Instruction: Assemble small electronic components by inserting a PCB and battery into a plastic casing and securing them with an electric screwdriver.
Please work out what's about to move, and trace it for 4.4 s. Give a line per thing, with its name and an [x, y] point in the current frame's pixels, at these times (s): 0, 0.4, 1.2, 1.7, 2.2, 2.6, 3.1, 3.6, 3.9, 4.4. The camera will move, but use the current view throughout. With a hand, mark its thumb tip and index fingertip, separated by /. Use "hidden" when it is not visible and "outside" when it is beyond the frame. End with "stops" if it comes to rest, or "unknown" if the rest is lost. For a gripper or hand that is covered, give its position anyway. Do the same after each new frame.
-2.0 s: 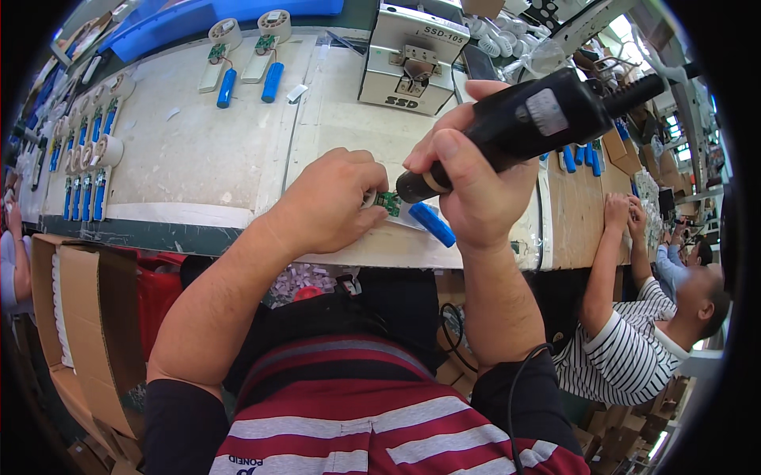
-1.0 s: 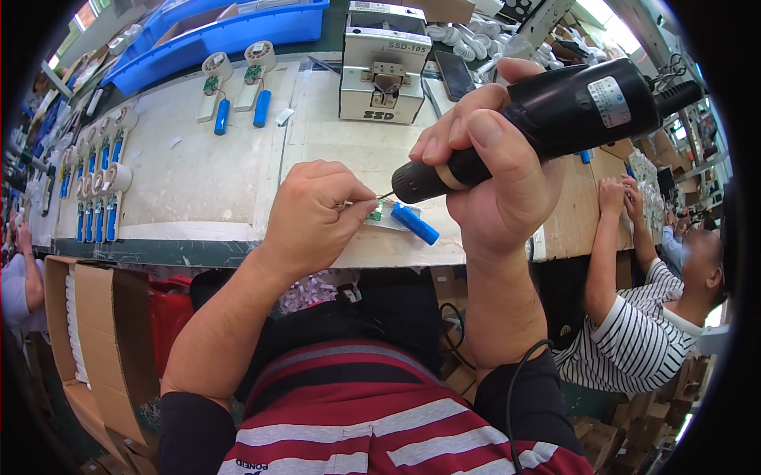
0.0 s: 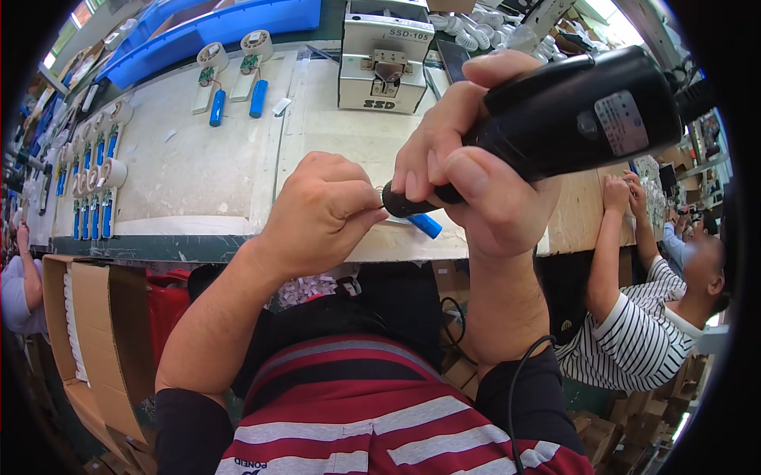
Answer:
black electric screwdriver: [553, 123] [497, 119] [447, 113] [436, 92] [513, 66] [513, 48] [447, 16] stops
white casing with PCB and blue battery: [404, 221] [373, 204] [373, 203] [374, 199] [196, 166] [172, 101] [174, 91] [193, 78] stops
white casing with PCB and blue battery: hidden hidden hidden [530, 113] [530, 113] [530, 113] [530, 113] [496, 163] [383, 197] [357, 198]
left hand: [379, 216]/[373, 213] [351, 221]/[360, 160] [350, 218]/[356, 169] [349, 213]/[352, 166] [175, 161]/[182, 129] [161, 81]/[179, 66] [165, 65]/[178, 41] [230, 130]/[259, 83] [354, 209]/[380, 163] [320, 208]/[339, 185]
right hand: [449, 159]/[456, 42] [415, 146]/[426, 62] [383, 148]/[397, 86] [390, 133]/[406, 68] [474, 110]/[496, 77] [482, 109]/[503, 83] [484, 124]/[512, 97] [487, 185]/[514, 156] [397, 220]/[398, 169] [401, 191]/[398, 168]

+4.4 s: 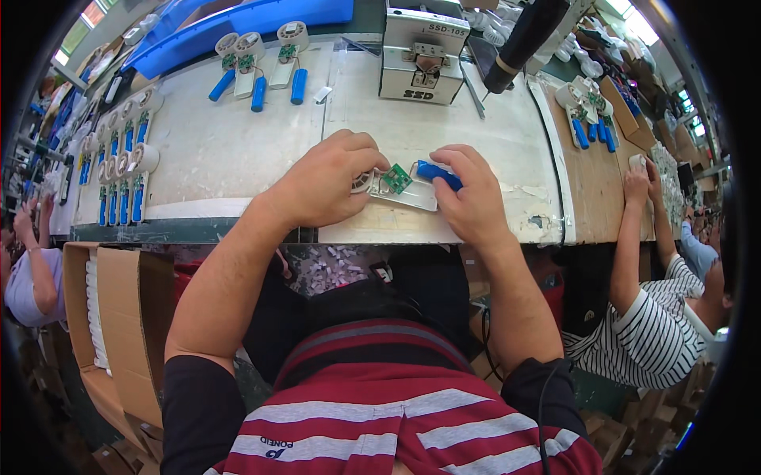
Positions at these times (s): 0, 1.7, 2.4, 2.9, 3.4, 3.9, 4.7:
white casing with PCB and blue battery: [398, 183] [388, 183] [387, 182] [389, 182] [383, 179] [382, 179] [381, 185]
left hand: [361, 192]/[380, 171] [377, 190]/[378, 173] [373, 189]/[374, 175] [374, 189]/[373, 175] [372, 191]/[373, 172] [372, 195]/[374, 171] [373, 199]/[376, 177]
right hand: [439, 179]/[436, 156] [399, 192]/[400, 178] [399, 191]/[400, 178] [399, 191]/[401, 177] [395, 196]/[385, 182] [396, 198]/[383, 183] [396, 204]/[383, 188]

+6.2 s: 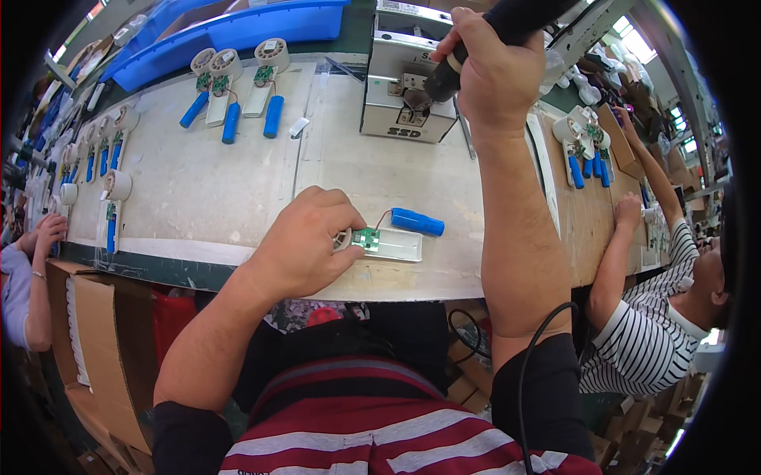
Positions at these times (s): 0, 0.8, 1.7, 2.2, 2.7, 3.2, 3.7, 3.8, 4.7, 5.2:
black electric screwdriver: [499, 30] [474, 25] [480, 16] [489, 18] [486, 21] [459, 9] [465, 7] [481, 17] [474, 157] [476, 146]
right hand: [460, 9]/outside [437, 10]/outside [442, 14]/outside [444, 14]/outside [447, 16]/outside [433, 0]/outside [432, 7]/outside [440, 13]/[457, 2] [398, 170]/[422, 110] [399, 157]/[424, 98]

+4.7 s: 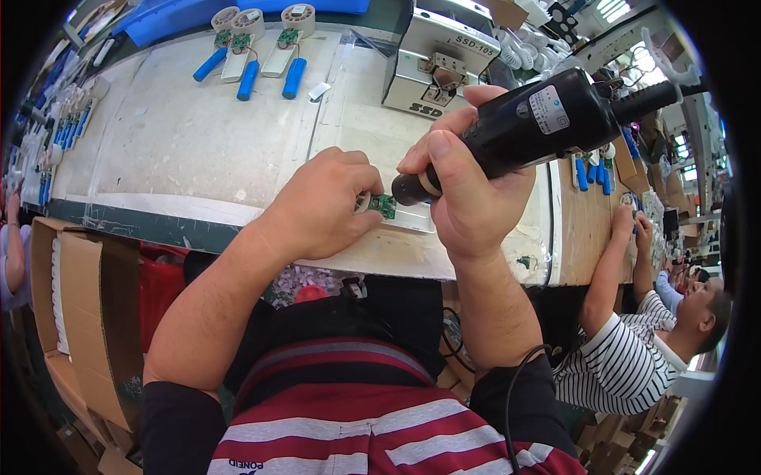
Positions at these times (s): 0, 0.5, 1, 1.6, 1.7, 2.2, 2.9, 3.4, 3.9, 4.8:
black electric screwdriver: [523, 128] [526, 118] [542, 22] [522, 18] [517, 18] [520, 14] [531, 133] [510, 128] [493, 139] [572, 110]
white casing with PCB and blue battery: [389, 209] [390, 208] [387, 212] [388, 212] [388, 212] [388, 211] [382, 210] [376, 208] [372, 206] [382, 207]
left hand: [369, 217]/[368, 196] [371, 217]/[369, 198] [367, 220]/[371, 201] [366, 221]/[371, 201] [367, 220]/[371, 201] [369, 220]/[370, 200] [368, 220]/[371, 195] [369, 218]/[372, 194] [368, 217]/[373, 193] [344, 215]/[352, 170]
right hand: [436, 136]/[463, 84] [439, 123]/[466, 73] [511, 4]/outside [482, 6]/outside [479, 1]/outside [484, 4]/[499, 1] [434, 150]/[457, 85] [418, 149]/[441, 88] [396, 163]/[420, 107] [509, 138]/[525, 122]

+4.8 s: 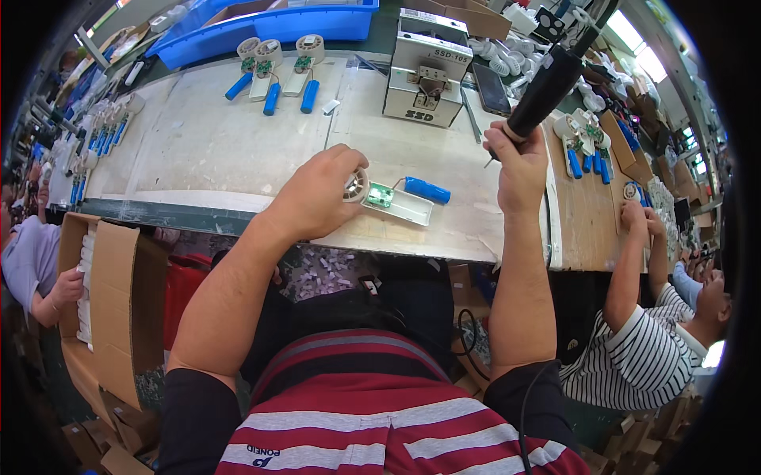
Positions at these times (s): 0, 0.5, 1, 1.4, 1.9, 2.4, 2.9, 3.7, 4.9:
black electric screwdriver: [542, 95] [479, 39] [479, 39] [503, 55] [419, 88] [420, 104] [399, 114] [447, 95] [437, 102]
white casing with PCB and blue battery: [386, 198] [372, 196] [350, 182] [362, 174] [362, 203] [361, 205] [360, 205] [364, 196] [370, 197]
left hand: [355, 206]/[360, 168] [346, 209]/[345, 163] [326, 196]/[322, 154] [335, 186]/[328, 149] [337, 211]/[344, 187] [336, 219]/[346, 188] [337, 213]/[344, 189] [340, 208]/[346, 183] [350, 206]/[356, 186]
right hand: [493, 130]/[508, 116] [450, 167]/[458, 155] [489, 95]/[521, 84] [459, 59]/[475, 35] [349, 112]/[368, 67] [350, 131]/[370, 84] [335, 164]/[337, 110] [387, 111]/[408, 69] [368, 124]/[390, 80]

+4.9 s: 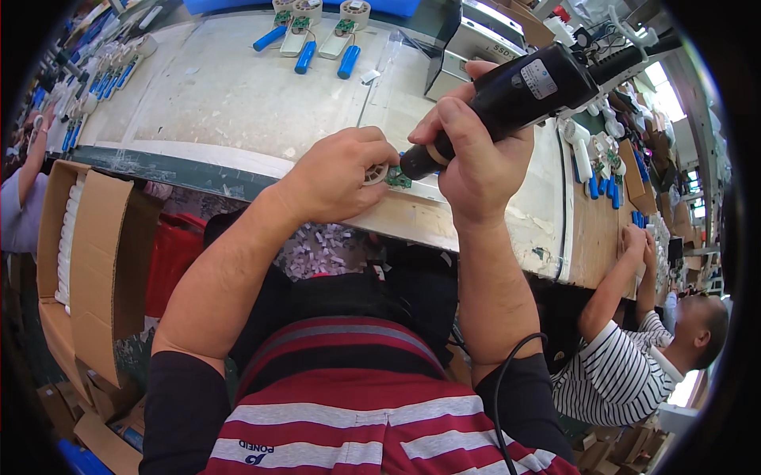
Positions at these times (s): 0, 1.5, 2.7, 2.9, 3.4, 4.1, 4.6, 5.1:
black electric screwdriver: [511, 101] [573, 146] [582, 104] [574, 97] [587, 101] [582, 106] [570, 63] [570, 63]
white casing with PCB and blue battery: [403, 179] [410, 179] [328, 156] [240, 122] [230, 39] [232, 29] stops
left hand: [380, 186]/[390, 166] [385, 181]/[391, 163] [297, 168]/[321, 127] [211, 126]/[233, 103] [216, 26]/[228, 15] [354, 140]/[352, 135] [356, 128]/[351, 129] [359, 149]/[357, 140]
right hand: [440, 104]/[467, 65] [526, 124]/[543, 104] [510, 130]/[521, 118] [508, 131]/[519, 118] [520, 141]/[534, 129] [524, 130]/[543, 112] [433, 188]/[435, 186] [413, 208]/[416, 208]

